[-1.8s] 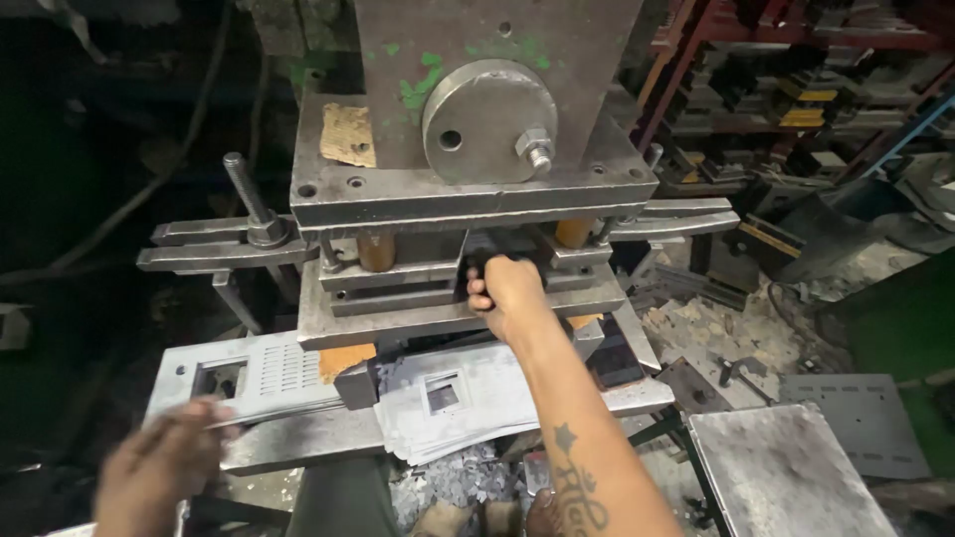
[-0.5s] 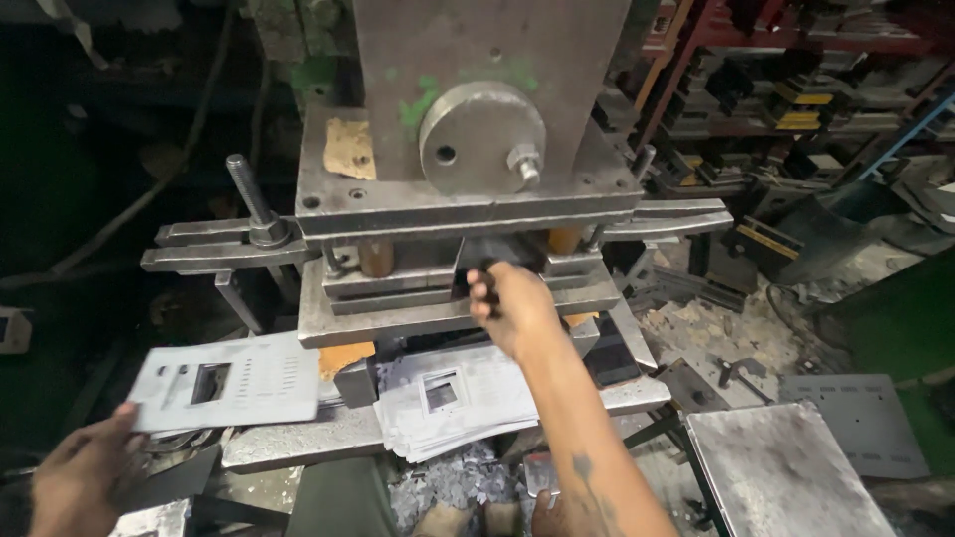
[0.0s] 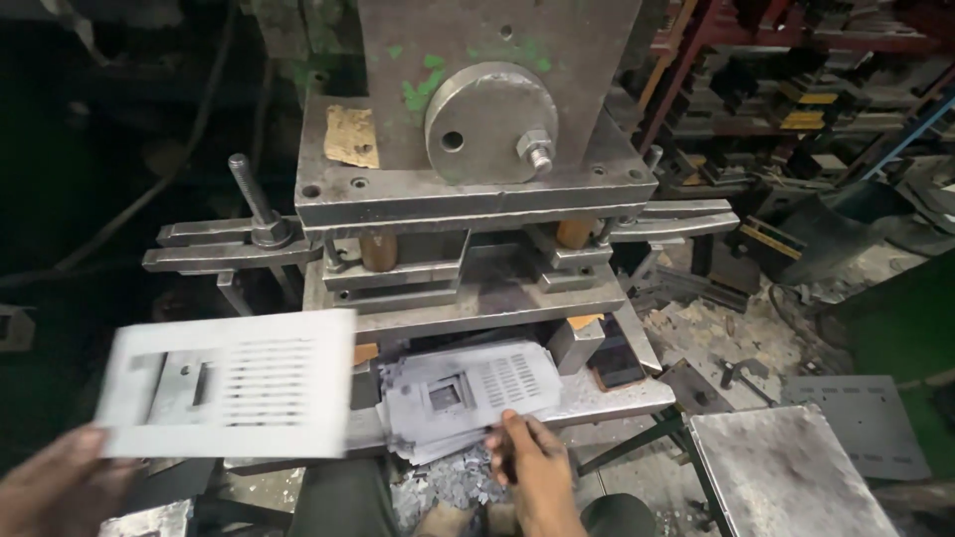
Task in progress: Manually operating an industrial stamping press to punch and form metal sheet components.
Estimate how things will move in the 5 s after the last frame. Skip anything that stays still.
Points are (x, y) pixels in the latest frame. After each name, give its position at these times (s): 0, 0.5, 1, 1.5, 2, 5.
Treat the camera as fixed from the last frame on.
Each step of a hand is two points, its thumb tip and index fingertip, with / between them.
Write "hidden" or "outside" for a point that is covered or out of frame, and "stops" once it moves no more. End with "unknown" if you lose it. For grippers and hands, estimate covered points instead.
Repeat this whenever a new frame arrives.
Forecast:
slotted metal plate with square cutout: (227, 385) (483, 289) (496, 258) (493, 256) (489, 264) (465, 508)
slotted metal plate with square cutout: hidden (249, 380) (249, 380) (249, 380) (249, 380) (445, 366)
left hand: (54, 447)/(89, 440) (377, 314)/(406, 325) (308, 394)/(330, 385) (155, 398)/(121, 386) (141, 419)/(137, 429) (311, 412)/(325, 396)
right hand: (513, 415)/(501, 428) (488, 319)/(471, 315) (501, 274)/(486, 265) (481, 263)/(471, 269) (488, 283)/(470, 273) (502, 435)/(485, 422)

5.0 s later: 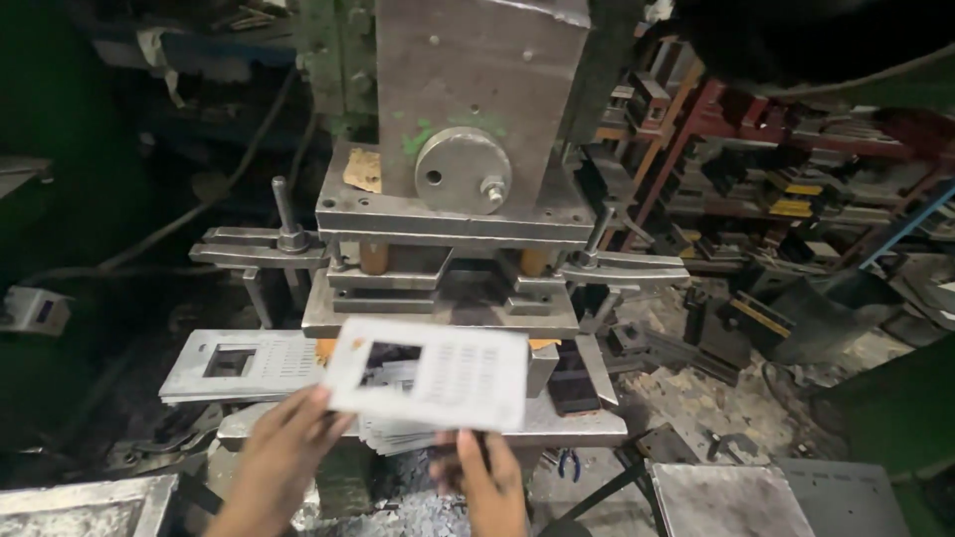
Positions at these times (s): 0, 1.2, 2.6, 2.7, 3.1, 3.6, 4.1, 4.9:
slotted metal plate with square cutout: (428, 374) (470, 278) (447, 301) (445, 347) (438, 394) stops
slotted metal plate with square cutout: (257, 361) (257, 361) (257, 361) (257, 361) (235, 368) (231, 387) (239, 385) (241, 373)
left hand: (311, 400)/(324, 392) (311, 430)/(272, 363) (309, 419)/(277, 361) (295, 400)/(268, 361) (127, 392)/(125, 411) (122, 431)/(138, 442) (148, 430)/(160, 445) (136, 430)/(152, 434)
right hand: (469, 436)/(456, 427) (462, 294)/(449, 286) (468, 319)/(466, 320) (470, 382)/(466, 384) (464, 418)/(454, 427) (444, 445)/(433, 462) (440, 457)/(430, 473) (429, 470)/(417, 486)

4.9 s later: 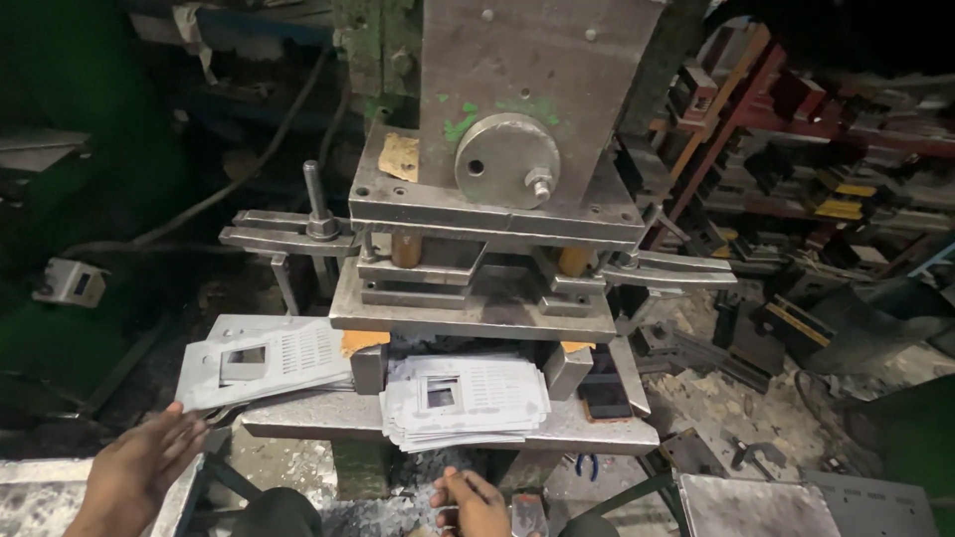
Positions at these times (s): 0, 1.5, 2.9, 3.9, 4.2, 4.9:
slotted metal plate with square cutout: (269, 361) (222, 393) (509, 275) (505, 282) (509, 278) (463, 394)
slotted metal plate with square cutout: hidden (268, 352) (268, 352) (268, 352) (268, 352) (195, 357)
left hand: (166, 414)/(181, 418) (153, 474)/(147, 475) (298, 367)/(294, 357) (308, 409)/(294, 360) (315, 391)/(297, 366) (93, 420)/(111, 421)
right hand: (453, 470)/(440, 486) (454, 482)/(441, 498) (515, 296)/(505, 280) (503, 297)/(487, 285) (503, 288)/(496, 277) (499, 428)/(485, 453)

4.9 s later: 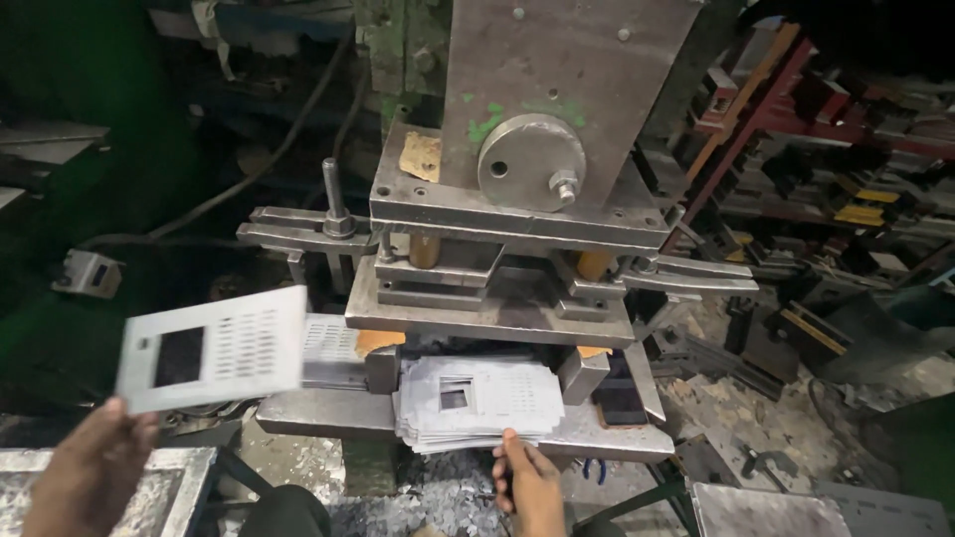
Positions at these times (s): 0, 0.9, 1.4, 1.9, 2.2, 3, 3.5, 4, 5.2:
slotted metal plate with square cutout: (213, 352) (527, 270) (527, 271) (523, 273) (523, 273) (522, 282) (483, 398) stops
slotted metal plate with square cutout: (319, 346) (319, 346) (319, 346) (319, 346) (319, 346) (319, 346) (302, 345) (258, 394) (527, 273)
left hand: (111, 412)/(128, 412) (363, 371)/(382, 369) (308, 363)/(294, 347) (307, 409)/(290, 354) (298, 404)/(292, 356) (281, 395)/(293, 354) (262, 373)/(288, 341) (209, 475)/(240, 432) (302, 417)/(295, 361)
right hand: (512, 431)/(498, 456) (515, 280)/(507, 282) (519, 294)/(504, 297) (513, 295)/(505, 286) (515, 288)/(505, 284) (523, 298)/(517, 276) (511, 436)/(501, 435) (442, 460)/(432, 460) (512, 295)/(504, 289)

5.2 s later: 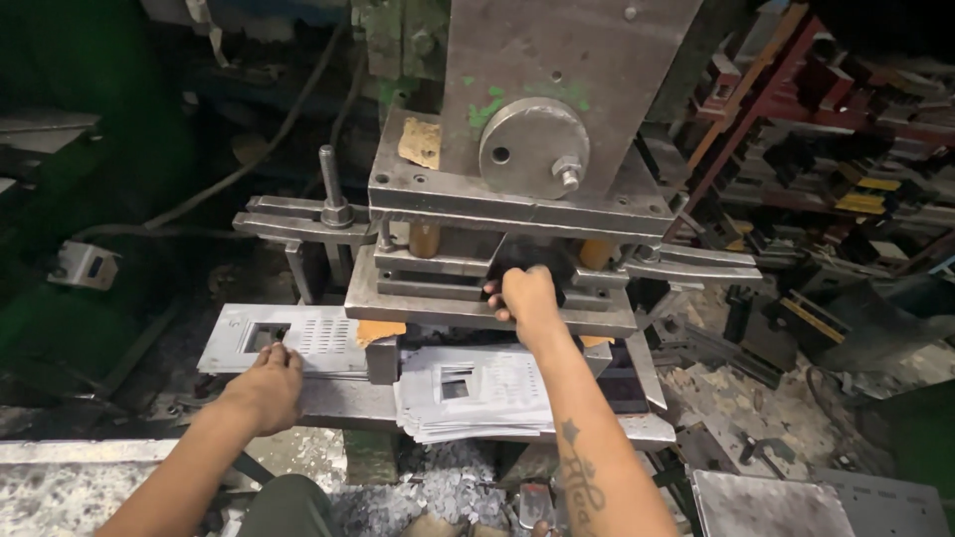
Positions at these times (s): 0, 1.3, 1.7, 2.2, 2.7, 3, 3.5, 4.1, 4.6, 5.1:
slotted metal plate with square cutout: (525, 263) (528, 269) (539, 271) (516, 394) (482, 400) stops
slotted metal plate with square cutout: (291, 337) (291, 337) (291, 337) (298, 346) (285, 346) (280, 356) (225, 368) (484, 332) (523, 288) (528, 266)
left hand: (300, 411)/(291, 354) (287, 394)/(285, 357) (269, 379)/(282, 358) (257, 392)/(271, 354) (273, 385)/(280, 363) (236, 379)/(187, 408) (99, 393)/(114, 395) (393, 334)/(415, 333) (369, 360)/(382, 355) (319, 419)/(301, 356)
right hand: (510, 285)/(502, 279) (517, 291)/(502, 276) (521, 278)/(515, 275) (522, 416)/(512, 414) (496, 433)/(483, 458) (493, 449)/(476, 468) (492, 446)/(476, 465) (500, 382)/(487, 360) (528, 310)/(517, 307) (527, 291)/(522, 265)

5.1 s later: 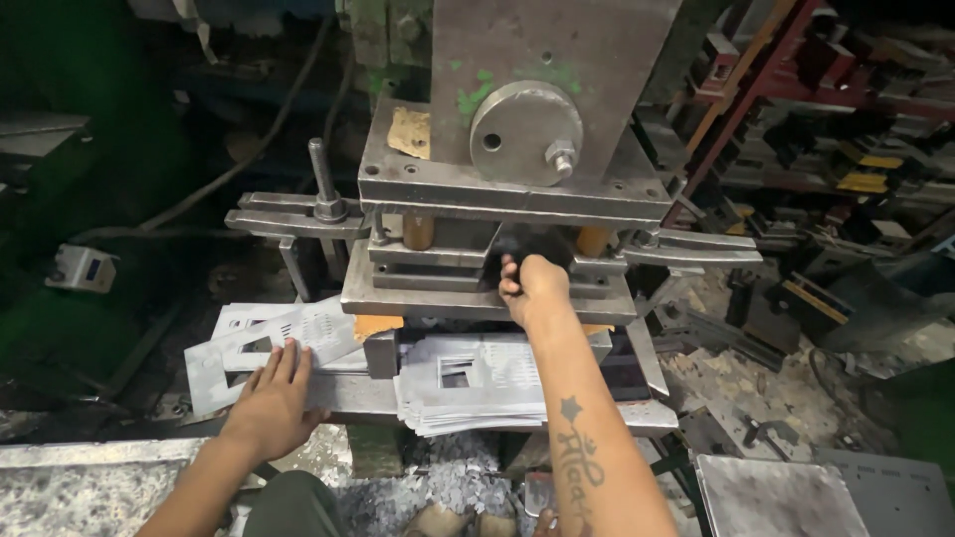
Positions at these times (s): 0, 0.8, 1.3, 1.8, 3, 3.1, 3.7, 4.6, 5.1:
slotted metal plate with square cutout: (525, 252) (526, 257) (524, 254) (488, 379) (482, 370) stops
slotted metal plate with square cutout: (276, 349) (276, 349) (276, 349) (277, 348) (525, 249) (527, 249) stops
left hand: (321, 411)/(301, 349) (320, 412)/(302, 349) (317, 409)/(302, 348) (208, 399)/(202, 399) (391, 338)/(413, 333) (368, 345)/(392, 344) (286, 403)/(264, 347) stops
right hand: (525, 277)/(520, 252) (514, 274)/(504, 269) (518, 267)/(505, 258) (524, 415)/(513, 414) (516, 270)/(499, 264) (518, 273)/(501, 265) (516, 271)/(505, 267) (518, 274)/(504, 268) (525, 265)/(512, 261)

